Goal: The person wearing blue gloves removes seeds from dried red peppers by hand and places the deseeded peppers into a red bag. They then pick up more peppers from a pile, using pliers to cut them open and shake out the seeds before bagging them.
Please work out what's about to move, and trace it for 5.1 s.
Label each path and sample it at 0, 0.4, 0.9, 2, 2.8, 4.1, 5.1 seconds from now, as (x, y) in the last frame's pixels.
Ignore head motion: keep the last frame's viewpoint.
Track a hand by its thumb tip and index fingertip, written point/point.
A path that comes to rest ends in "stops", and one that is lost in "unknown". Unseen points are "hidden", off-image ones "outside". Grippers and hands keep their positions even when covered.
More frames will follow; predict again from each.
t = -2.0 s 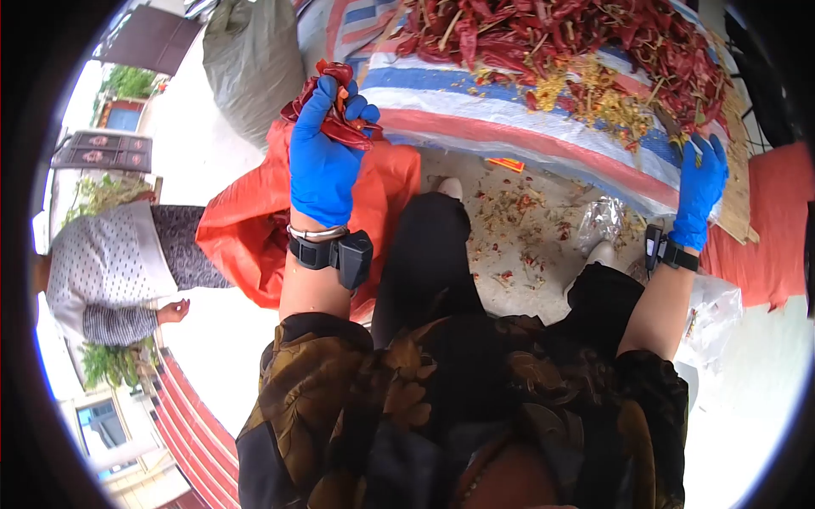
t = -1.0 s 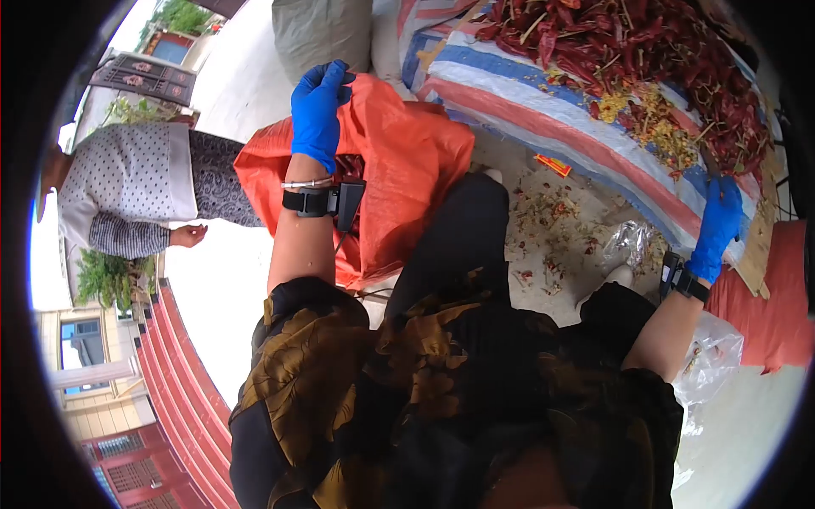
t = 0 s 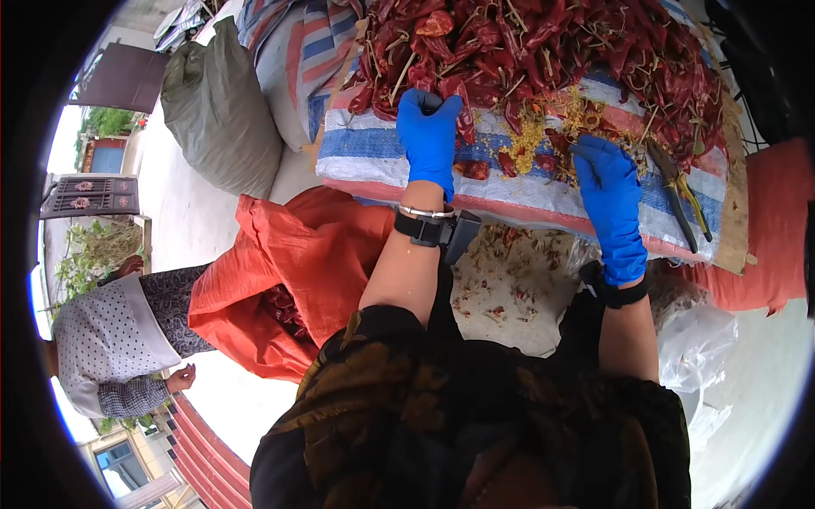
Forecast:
yellow-handled pliers: (675, 186) (675, 186) (675, 186) (675, 186) (677, 186) (617, 210) (585, 191)
large dried red pepper: (465, 122) (515, 94) (530, 122) (538, 113) (517, 133) (501, 122) (517, 142)
left hand: (459, 99)/(440, 104) (504, 108)/(490, 105) (536, 117)/(527, 97) (529, 111)/(541, 91) (520, 146)/(524, 122) (504, 138)/(497, 107) (504, 150)/(510, 129)
right hand: (581, 159)/(580, 147) (553, 133)/(562, 100) (553, 115)/(545, 101) (600, 111)/(596, 89) (688, 199)/(695, 189) (626, 271)/(571, 244) (590, 214)/(603, 184)

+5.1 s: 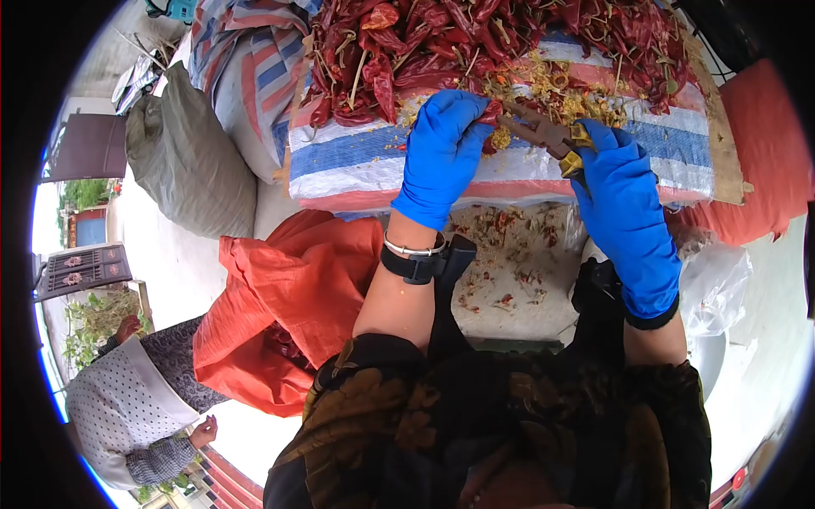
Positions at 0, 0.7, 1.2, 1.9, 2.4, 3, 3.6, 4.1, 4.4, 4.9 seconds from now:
yellow-handled pliers: (572, 149) (558, 174) (566, 154) (552, 174) (573, 161) (578, 175) (569, 171) stops
large dried red pepper: (489, 115) (475, 107) (479, 111) (470, 103) (485, 113) (506, 132) (485, 112) (499, 119) (506, 130) (481, 107)
left hand: (478, 125)/(479, 102) (479, 129)/(469, 100) (477, 125)/(470, 104) (469, 118)/(461, 92) (481, 117)/(482, 105) (497, 137)/(500, 120) (480, 121)/(478, 103) (492, 128)/(495, 107) (494, 140)/(510, 117) (475, 120)/(475, 98)
right hand: (582, 173)/(589, 138) (545, 197)/(542, 202) (558, 181)/(579, 147) (538, 195)/(539, 214) (570, 187)/(588, 154) (585, 198)/(611, 175) (555, 196)/(563, 204) (571, 191)/(590, 166) (558, 196)/(584, 180) (556, 197)/(555, 205)

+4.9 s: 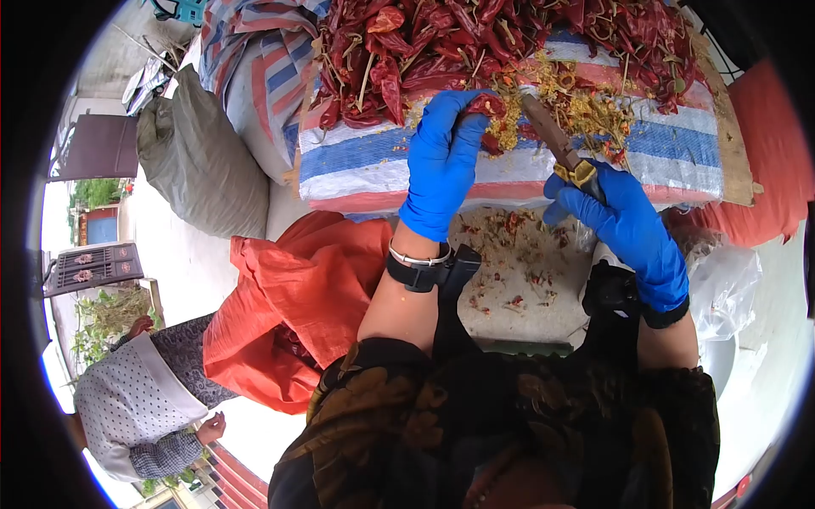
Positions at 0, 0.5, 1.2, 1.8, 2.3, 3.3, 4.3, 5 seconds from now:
yellow-handled pliers: (574, 171) (573, 169) (575, 167) (567, 180) (597, 143) (711, 139) (698, 142) (698, 142)
large dried red pepper: (485, 108) (497, 124) (480, 112) (477, 121) (537, 137) (426, 131) (390, 139) (466, 133)
left hand: (479, 121)/(479, 99) (482, 133)/(494, 107) (480, 123)/(473, 94) (501, 137)/(475, 84) (548, 151)/(551, 108) (439, 100)/(436, 97) (398, 111)/(393, 109) (491, 127)/(478, 110)
right hand: (560, 197)/(560, 206) (567, 193)/(586, 174) (565, 190)/(556, 182) (548, 205)/(559, 183) (550, 162)/(559, 137) (695, 141)/(708, 147) (486, 105)/(476, 89) (501, 136)/(497, 99)

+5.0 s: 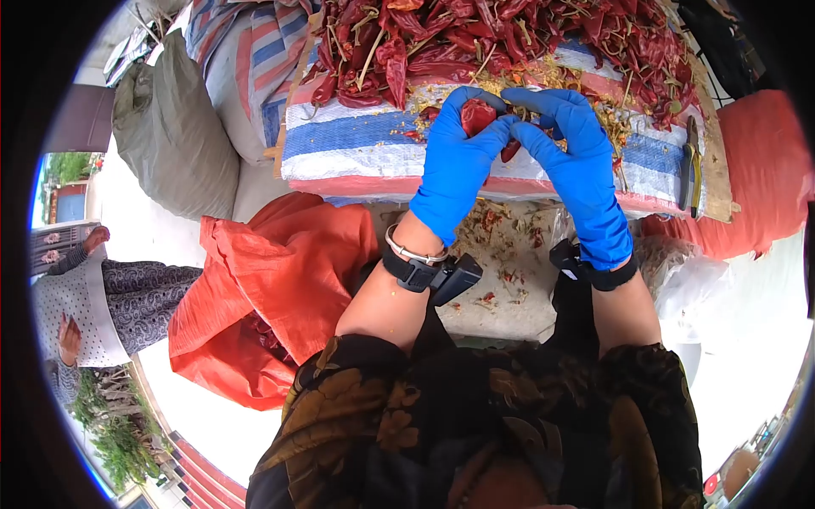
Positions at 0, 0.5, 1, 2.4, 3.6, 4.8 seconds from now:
large dried red pepper: (484, 123) (500, 131) (505, 138) (511, 157) (401, 119) (518, 154)
small dried red pepper: hidden hidden hidden hidden (476, 125) (564, 143)
left hand: (509, 122)/(498, 103) (521, 133)/(515, 117) (537, 151)/(528, 138) (533, 167)/(533, 146) (426, 92)/(420, 91) (552, 145)/(547, 128)
right hand: (520, 132)/(521, 95) (550, 127)/(540, 113) (538, 136)/(533, 124) (557, 136)/(550, 139) (486, 142)/(474, 109) (570, 166)/(578, 133)

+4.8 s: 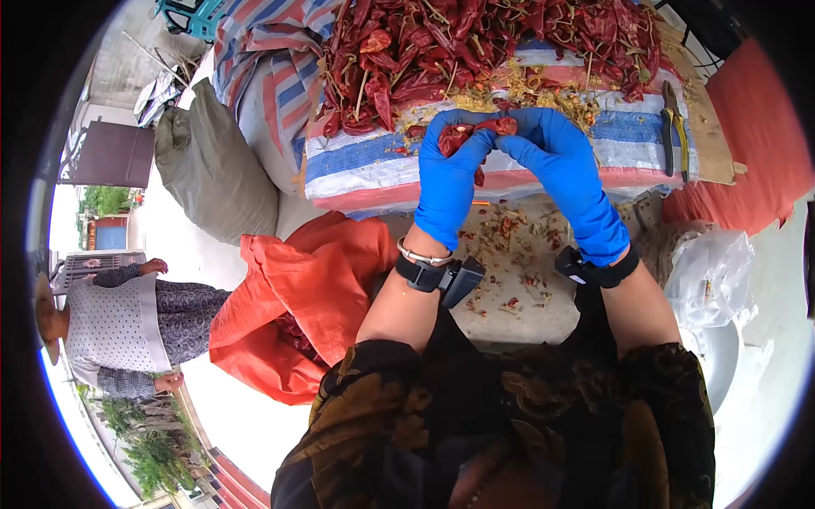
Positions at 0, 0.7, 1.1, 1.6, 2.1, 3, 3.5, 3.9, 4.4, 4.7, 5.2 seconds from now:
yellow-handled pliers: (672, 125) (672, 125) (673, 122) (686, 89) (731, 119) (560, 161) (553, 165) (553, 173) (543, 188) (537, 188) (562, 167)
large dried red pepper: (458, 145) (506, 168) (499, 172) (490, 162) (486, 162) (476, 158) (477, 160) (480, 164) (484, 170) (488, 176) (489, 160)
small dried red pepper: (497, 127) (519, 129) (489, 131) (472, 123) (467, 123) (458, 125) (457, 129) (467, 133) (460, 129) (467, 128) (466, 118)
left hand: (486, 131)/(480, 119) (513, 131)/(511, 116) (498, 128)/(503, 123) (486, 121)/(484, 108) (482, 124)/(478, 109) (476, 124)/(471, 112) (476, 127)/(473, 117) (486, 132)/(482, 118) (473, 129)/(472, 116) (464, 133)/(472, 121) (478, 121)/(482, 109)
right hand: (506, 145)/(510, 116) (534, 145)/(539, 127) (681, 142)/(691, 129) (691, 121)/(693, 109) (715, 121)/(719, 116) (568, 196)/(568, 169) (562, 200)/(564, 172) (562, 212)/(569, 182) (541, 220)/(541, 217) (539, 218)/(531, 216) (561, 208)/(549, 191)

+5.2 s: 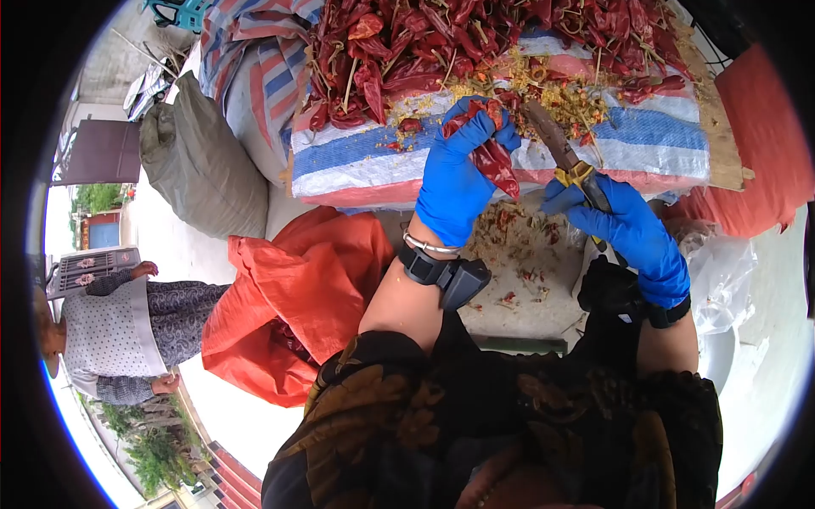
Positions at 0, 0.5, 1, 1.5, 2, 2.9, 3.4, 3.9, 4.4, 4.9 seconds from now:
yellow-handled pliers: (574, 173) (571, 172) (576, 172) (572, 180) (591, 157) (568, 172) (575, 178) (597, 165) (695, 138) (704, 127)
large dried red pepper: (494, 164) (493, 166) (494, 166) (497, 170) (485, 168) (492, 169) (492, 170) (498, 180) (483, 167) (498, 146)
small dried red pepper: (469, 116) (471, 123) (478, 124) (480, 123) (463, 118) (471, 121) (477, 127) (489, 130) (452, 121) (503, 126)
left hand: (483, 119)/(487, 105) (487, 122)/(482, 106) (502, 127)/(497, 114) (498, 123)/(494, 110) (478, 118)/(480, 111) (494, 124)/(490, 114) (504, 132)/(498, 120) (514, 137)/(508, 124) (472, 118)/(474, 117) (480, 87)/(487, 86)
right hand: (574, 222)/(560, 201) (571, 208)/(579, 178) (570, 201)/(586, 175) (567, 216)/(565, 203) (589, 188)/(590, 173) (559, 207)/(566, 182) (568, 208)/(584, 187) (594, 187)/(608, 170) (685, 157)/(695, 154) (698, 136)/(709, 137)

